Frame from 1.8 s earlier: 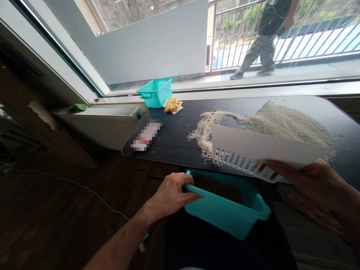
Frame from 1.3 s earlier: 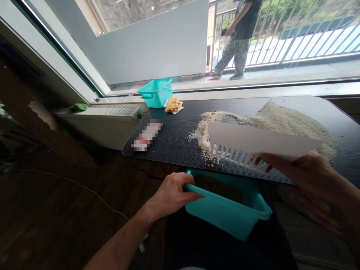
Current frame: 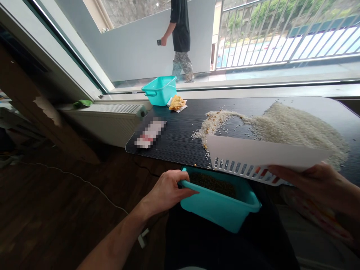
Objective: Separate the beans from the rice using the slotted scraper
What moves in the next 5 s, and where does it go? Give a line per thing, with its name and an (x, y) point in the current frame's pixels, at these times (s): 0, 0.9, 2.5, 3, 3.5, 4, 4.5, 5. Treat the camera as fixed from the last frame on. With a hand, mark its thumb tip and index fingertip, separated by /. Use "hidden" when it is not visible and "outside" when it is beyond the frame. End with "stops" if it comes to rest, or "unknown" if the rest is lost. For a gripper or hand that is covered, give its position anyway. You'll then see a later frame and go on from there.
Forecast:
white slotted scraper: (260, 158) (260, 158) hidden (233, 138) (240, 142) (239, 142) (225, 163) (233, 148)
teal plastic tub with beans: (218, 198) (217, 198) (215, 197) (214, 196) (213, 196) (213, 196) (212, 197) (206, 193)
small pile of mixed rice and beans: (208, 129) (208, 129) hidden (206, 144) (207, 146) (207, 146) (208, 128) (206, 125)
left hand: (196, 190)/(181, 191) (196, 190)/(181, 191) (193, 188)/(179, 189) (193, 188)/(178, 188) (193, 189)/(179, 188) (193, 188)/(180, 188) (191, 188)/(178, 188) (185, 187)/(175, 189)

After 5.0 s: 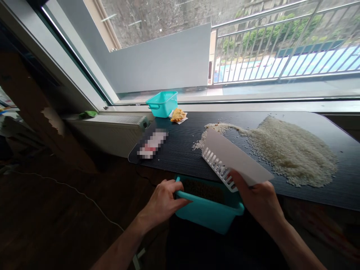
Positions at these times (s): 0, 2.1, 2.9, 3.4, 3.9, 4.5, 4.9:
white slotted scraper: (232, 159) (233, 130) (236, 141) (254, 145) (257, 148) (249, 149) (254, 159)
teal plastic tub with beans: (208, 205) (219, 210) (221, 210) (227, 214) (228, 214) (228, 214) (226, 212)
small pile of mixed rice and beans: (206, 137) (209, 142) (208, 150) (207, 148) (207, 148) (206, 147) (203, 145)
left hand: (186, 199)/(177, 200) (193, 200)/(185, 201) (197, 200)/(184, 201) (201, 201)/(190, 202) stops
right hand: (229, 170)/(227, 173) (233, 135)/(237, 139) (240, 147)/(239, 146) (254, 154)/(257, 157) (260, 158)/(263, 161) (254, 157)/(258, 163) (257, 168)/(257, 169)

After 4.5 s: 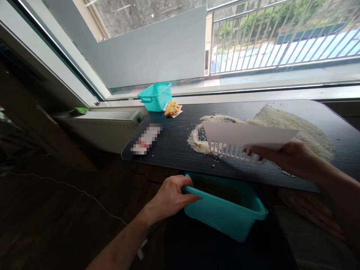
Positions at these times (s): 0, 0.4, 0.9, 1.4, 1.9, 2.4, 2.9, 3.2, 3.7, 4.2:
white slotted scraper: (245, 140) (250, 150) (239, 151) (247, 143) (253, 135) (243, 139) (244, 145) (225, 161) (244, 134) (236, 136)
teal plastic tub with beans: (223, 206) (221, 204) (215, 202) stops
small pile of mixed rice and beans: (201, 140) (198, 138) (195, 137) (202, 137) (201, 139) (198, 139) (197, 137) (203, 130) (199, 137) (197, 140)
left hand: (198, 195)/(186, 196) (198, 195)/(184, 195) (193, 193)/(180, 194) stops
right hand: (250, 149)/(254, 154) (253, 160)/(253, 160) (240, 164)/(237, 164) unknown

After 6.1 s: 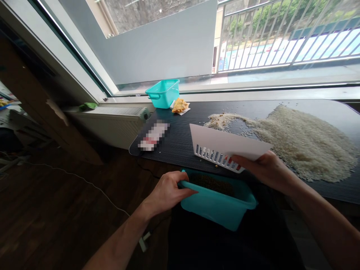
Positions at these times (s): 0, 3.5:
white slotted scraper: (226, 147) (225, 136)
teal plastic tub with beans: (217, 199) (209, 194)
small pile of mixed rice and beans: (218, 123) (211, 143)
right hand: (229, 156)/(226, 153) (226, 145)/(236, 154)

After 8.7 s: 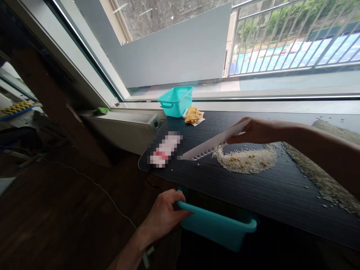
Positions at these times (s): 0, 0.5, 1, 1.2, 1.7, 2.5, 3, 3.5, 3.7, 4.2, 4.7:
white slotted scraper: (217, 141) (252, 206) (339, 166) (317, 159) (333, 174) (319, 166) (321, 182) (352, 196) (289, 154) (268, 162) (307, 171)
teal plastic tub with beans: (215, 221) (221, 227) (270, 260) (264, 256) (272, 260) (274, 262) (266, 256) (267, 254) (261, 253) (257, 247) (259, 249)
small pile of mixed rice and beans: (246, 159) (246, 159) (246, 159) (247, 164) (247, 166) (245, 164) (243, 167) (245, 166) (238, 164) (236, 171) (235, 171)
left hand: (187, 210)/(180, 211) (193, 215)/(182, 218) (229, 237)/(213, 232) (221, 233)/(211, 232) (230, 233)/(218, 231) (230, 235)/(218, 233) (226, 231)/(214, 230) (227, 231)/(214, 228) (222, 230)/(210, 228) (219, 226)/(207, 225) (221, 227)/(209, 226)
right hand: (222, 140)/(223, 143) (281, 190)/(269, 185) (347, 188)/(330, 180) (325, 179)/(313, 175) (348, 194)/(330, 186) (323, 186)/(314, 181) (336, 206)/(324, 199) outside/(337, 211) (299, 171)/(286, 166) (283, 176)/(272, 171) (319, 191)/(303, 185)

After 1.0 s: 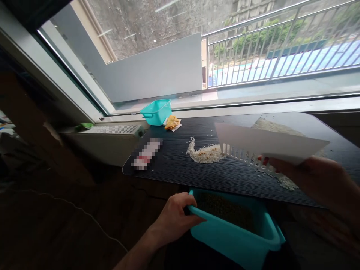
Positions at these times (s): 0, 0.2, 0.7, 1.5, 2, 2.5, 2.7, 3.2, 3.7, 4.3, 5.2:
white slotted scraper: (264, 146) (254, 144) (264, 153) (256, 149) (255, 159) (270, 164) (236, 143) (225, 152) (249, 154) (236, 151) (227, 148)
teal plastic tub with beans: (232, 227) (228, 226) (233, 227) (235, 227) (229, 224) (230, 223) (226, 223) (223, 220) (224, 220) (224, 221) (215, 218)
small pile of mixed rice and beans: (206, 154) (209, 154) (208, 155) (208, 155) (203, 155) (203, 154) (202, 155) (202, 161) (201, 161) (199, 161) (196, 161)
left hand: (203, 218)/(190, 216) (197, 216)/(188, 217) (203, 214)/(194, 215) (204, 216)/(194, 216) (200, 213)/(190, 214) (201, 213)/(190, 213) (197, 213)/(187, 213) (195, 211)/(185, 211) (196, 211)/(186, 211) (196, 212)/(187, 211) (188, 210)/(179, 211)
right hand: (267, 160)/(264, 158) (257, 156)/(256, 157) (269, 164)/(266, 163) (257, 162)/(258, 161) (260, 172)/(261, 172) (273, 180)/(268, 179) (240, 153)/(239, 153) (232, 159)/(231, 158) (254, 165)/(251, 165) (242, 161)/(242, 162) (235, 156)/(233, 158)

